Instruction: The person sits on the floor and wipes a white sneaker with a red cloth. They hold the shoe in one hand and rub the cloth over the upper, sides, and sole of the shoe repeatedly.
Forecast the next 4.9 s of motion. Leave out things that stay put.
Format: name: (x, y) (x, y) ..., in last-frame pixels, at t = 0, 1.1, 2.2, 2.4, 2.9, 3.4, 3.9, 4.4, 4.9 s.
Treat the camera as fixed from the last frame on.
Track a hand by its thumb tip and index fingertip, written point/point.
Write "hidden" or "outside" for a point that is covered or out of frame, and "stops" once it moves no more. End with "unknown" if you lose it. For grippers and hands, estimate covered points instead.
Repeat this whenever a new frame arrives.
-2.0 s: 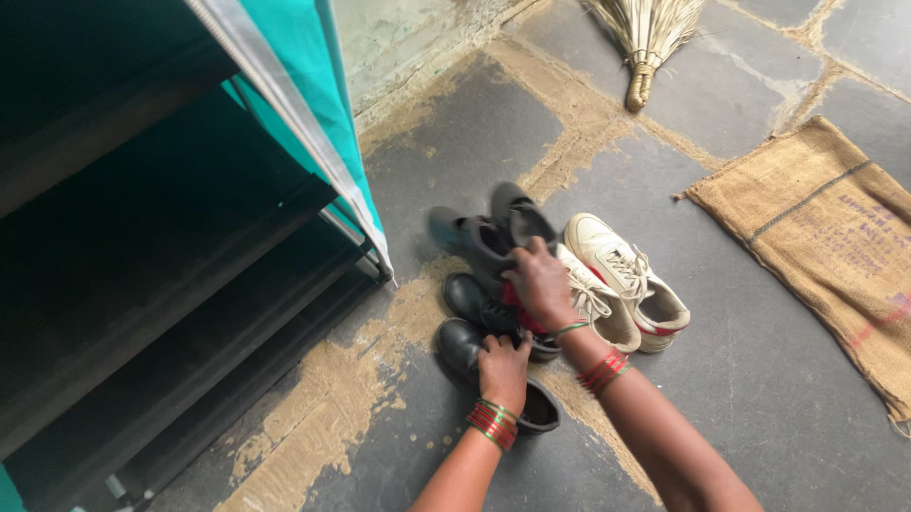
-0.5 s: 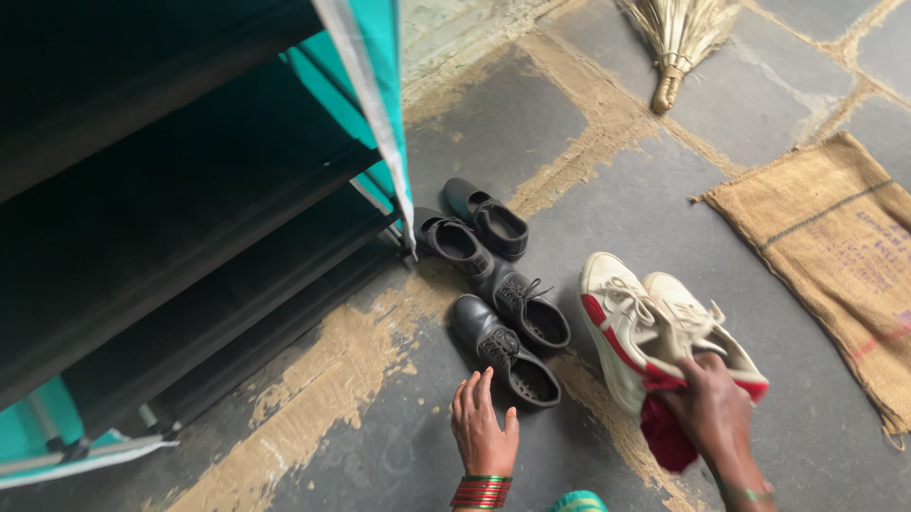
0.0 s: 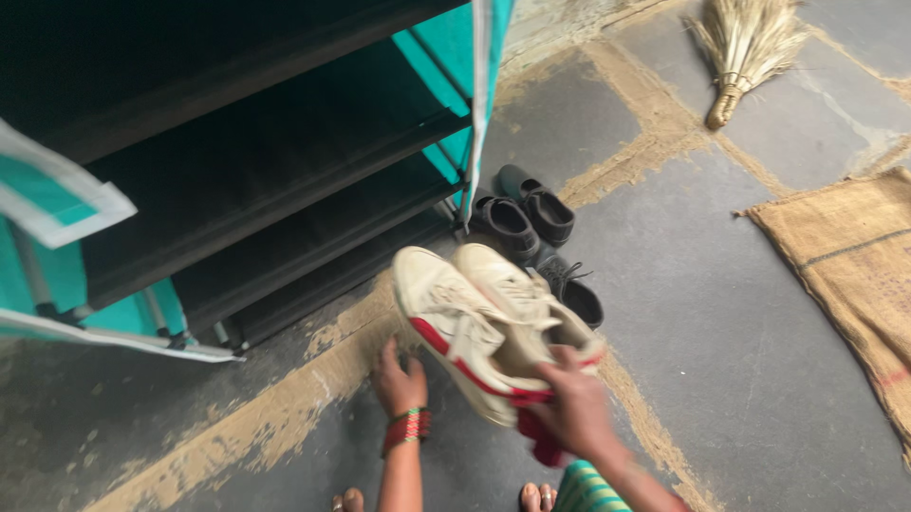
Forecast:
white sneaker with red stripe: (458, 331) (408, 351) (401, 359) (402, 360) (427, 326) (442, 306) (394, 347) (424, 317) (413, 351)
white sneaker with red stripe: (527, 309) (440, 440) stops
red cloth: (541, 434) (523, 449) (505, 436) (506, 430) (544, 331) (513, 288) (423, 282) (377, 381) (500, 255)
left hand: (413, 354)/(393, 334) (416, 368)/(426, 369) (421, 380)/(410, 366) (414, 397)/(404, 377) (378, 408)/(400, 335) (403, 372)/(429, 315) (444, 383)/(430, 343) (438, 378)/(433, 354) (451, 386)/(442, 358)
right hand: (528, 402)/(533, 369) (534, 474)/(518, 445) (516, 459)/(513, 423) (516, 454)/(515, 414) (548, 363)/(558, 325) (527, 307)/(520, 272) (438, 328)/(408, 289) (418, 416)/(383, 398) (510, 280)/(500, 243)

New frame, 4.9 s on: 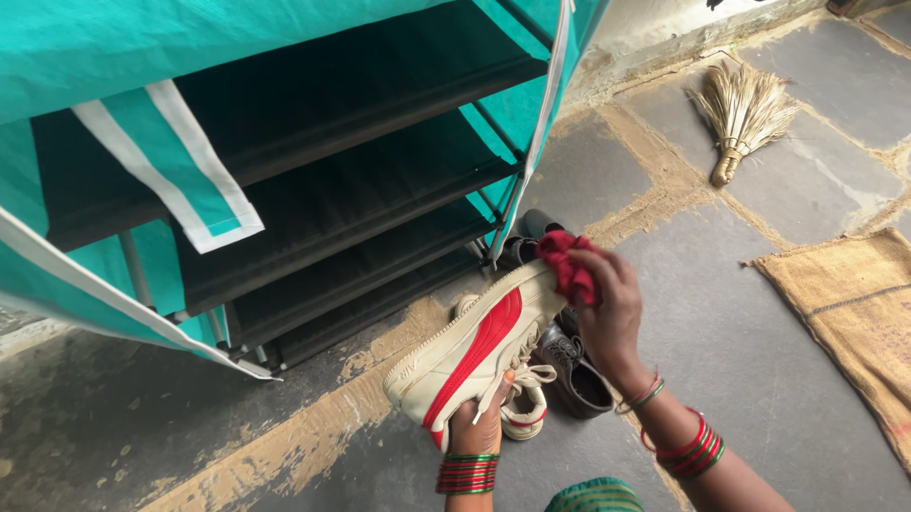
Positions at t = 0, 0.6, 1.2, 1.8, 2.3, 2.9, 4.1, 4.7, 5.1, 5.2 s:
white sneaker with red stripe: (477, 346) (461, 354) (455, 361) (463, 355) (460, 354) (465, 345) (459, 331) (478, 342) (468, 335) (469, 326)
red cloth: (568, 265) (523, 289) (482, 334) (560, 270) (469, 351) (573, 267) (533, 332) (579, 273) (532, 326) (513, 363)
left hand: (509, 378)/(499, 355) (502, 372)/(497, 363) (473, 376)/(479, 355) (497, 380)/(496, 367) (480, 375)/(482, 352) (492, 371)/(480, 351) (443, 362)/(427, 340) (476, 368)/(464, 343) (446, 362)/(439, 339) (434, 359)/(435, 339)
right hand: (574, 286)/(571, 253) (536, 314)/(530, 288) (494, 365)/(476, 340) (565, 284)/(557, 257) (486, 390)/(465, 364) (580, 288)/(577, 255) (538, 357)/(534, 323) (578, 298)/(580, 266) (528, 365)/(529, 335) (519, 387)/(511, 362)

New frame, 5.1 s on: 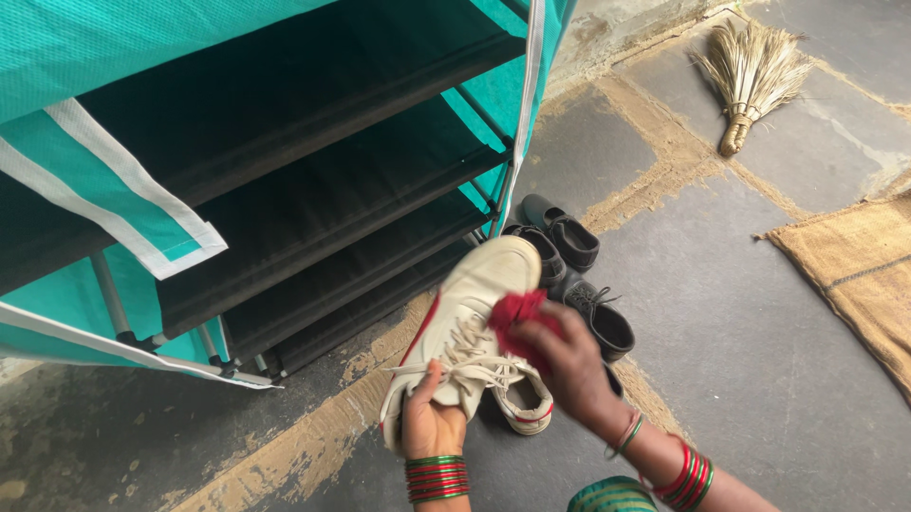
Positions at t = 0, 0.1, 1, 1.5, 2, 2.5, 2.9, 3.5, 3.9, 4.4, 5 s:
white sneaker with red stripe: (458, 334) (460, 324) (470, 309) (488, 316) (481, 315) (481, 331) (475, 339) (465, 347) (465, 365) (463, 337) (453, 354)
red cloth: (521, 323) (504, 362) (499, 405) (540, 302) (507, 341) (480, 387) (538, 308) (500, 341) (518, 333) (496, 348) (516, 364)
left hand: (435, 364)/(430, 339) (424, 361)/(426, 339) (424, 361)/(443, 336) (454, 361)/(459, 337) (448, 362)/(456, 335) (439, 358)/(467, 335) (430, 360)/(470, 329) (459, 365)/(479, 338) (514, 379)/(508, 362) (511, 388)/(492, 358) (458, 354)/(452, 342)
right hand: (519, 364)/(517, 333) (512, 387)/(501, 362) (512, 422)/(500, 402) (541, 330)/(544, 306) (523, 362)/(521, 346) (501, 424)/(475, 399) (546, 342)/(540, 300) (525, 367)/(507, 337) (528, 369)/(509, 328) (518, 385)/(491, 347) (521, 399)/(510, 352)

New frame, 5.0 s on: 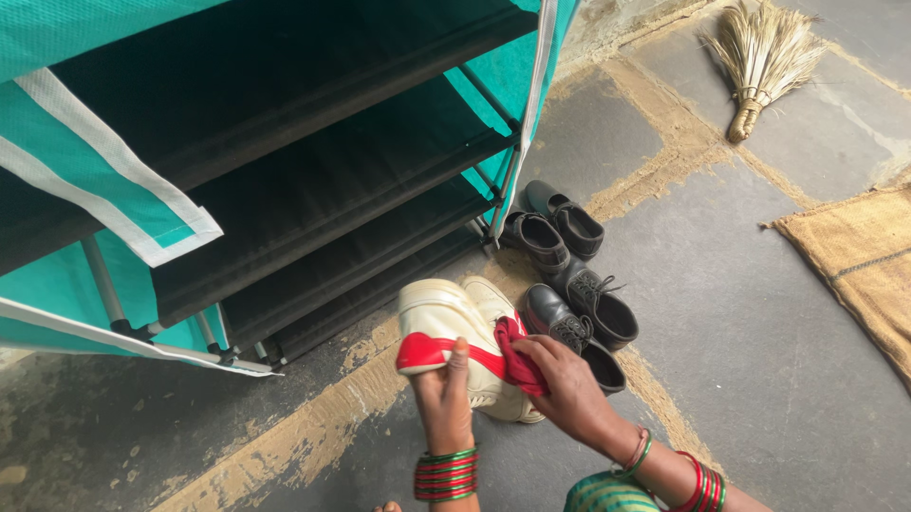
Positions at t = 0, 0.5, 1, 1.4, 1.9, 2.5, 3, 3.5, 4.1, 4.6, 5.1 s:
white sneaker with red stripe: (455, 346) (465, 350) (464, 333) (457, 359) (479, 339) (464, 342) (467, 343) (461, 339) (450, 351) (499, 394) (501, 345)
red cloth: (520, 356) (491, 341) (513, 382) (518, 345) (502, 375) (514, 353) (513, 371) (520, 349) (526, 359) (515, 352) (521, 367)
left hand: (461, 346)/(455, 333) (510, 371)/(497, 343) (446, 348)/(463, 337) (502, 363)/(512, 352) (431, 356)/(470, 334) (452, 359)/(457, 340) (437, 352)/(445, 335) (469, 356)/(474, 335) (511, 395)/(502, 395) (470, 354)/(477, 355) (435, 373)/(462, 394)
right hand: (524, 391)/(514, 344) (517, 376)/(494, 335) (517, 399)/(511, 372) (523, 355)/(525, 319) (517, 409)/(501, 377) (514, 387)/(513, 349) (530, 403)/(513, 383) (526, 386)/(521, 352) (538, 367)/(515, 331) (534, 368)/(509, 330) (520, 386)/(527, 366)

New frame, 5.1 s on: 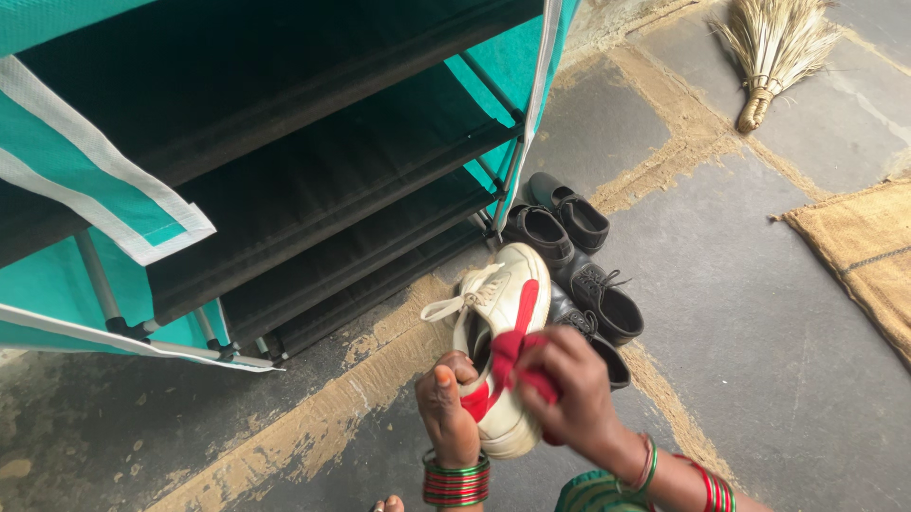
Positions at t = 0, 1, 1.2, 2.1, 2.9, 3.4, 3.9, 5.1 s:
white sneaker with red stripe: (501, 341) (517, 374) (518, 370) (515, 369) (514, 373) (517, 351) (514, 370) (507, 351)
red cloth: (521, 364) (528, 317) (536, 328) (557, 305) (568, 310) (519, 383) (568, 297) (553, 331)
left hand: (433, 370)/(461, 391) (505, 395)/(483, 412) (493, 374)/(472, 402) (473, 386)/(466, 411) (467, 388)/(454, 418) (451, 375)/(453, 404) (459, 379)/(456, 412) (431, 372)/(445, 406)
right hand: (521, 383)/(527, 363) (530, 336)/(518, 313) (540, 343)/(534, 322) (554, 314)/(551, 295) (569, 317)/(559, 291) (523, 410)/(508, 389) (566, 304)/(562, 280) (556, 344)/(551, 325)

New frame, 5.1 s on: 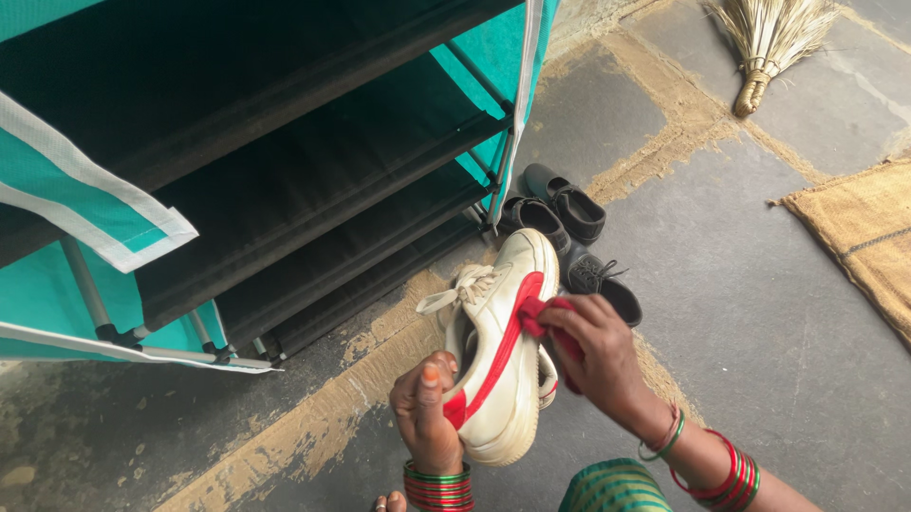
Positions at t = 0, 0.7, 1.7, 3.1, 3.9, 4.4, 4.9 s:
white sneaker with red stripe: (498, 346) (466, 333) (487, 339) (514, 364) (513, 371) (507, 367) (515, 366)
red cloth: (545, 324) (496, 383) (519, 353) (571, 288) (569, 302) (535, 331) (601, 316)
left hand: (422, 369)/(437, 403) (385, 374)/(413, 400) (396, 376)/(417, 407) (477, 399)/(457, 420) (486, 401)/(462, 421) (480, 397)/(451, 418) (491, 415)/(462, 430)
right hand: (548, 337)/(543, 318) (514, 402)/(500, 385) (526, 366)/(519, 352) (581, 312)/(563, 287) (580, 315)/(560, 290) (551, 349)/(532, 325) (602, 277)/(594, 271)

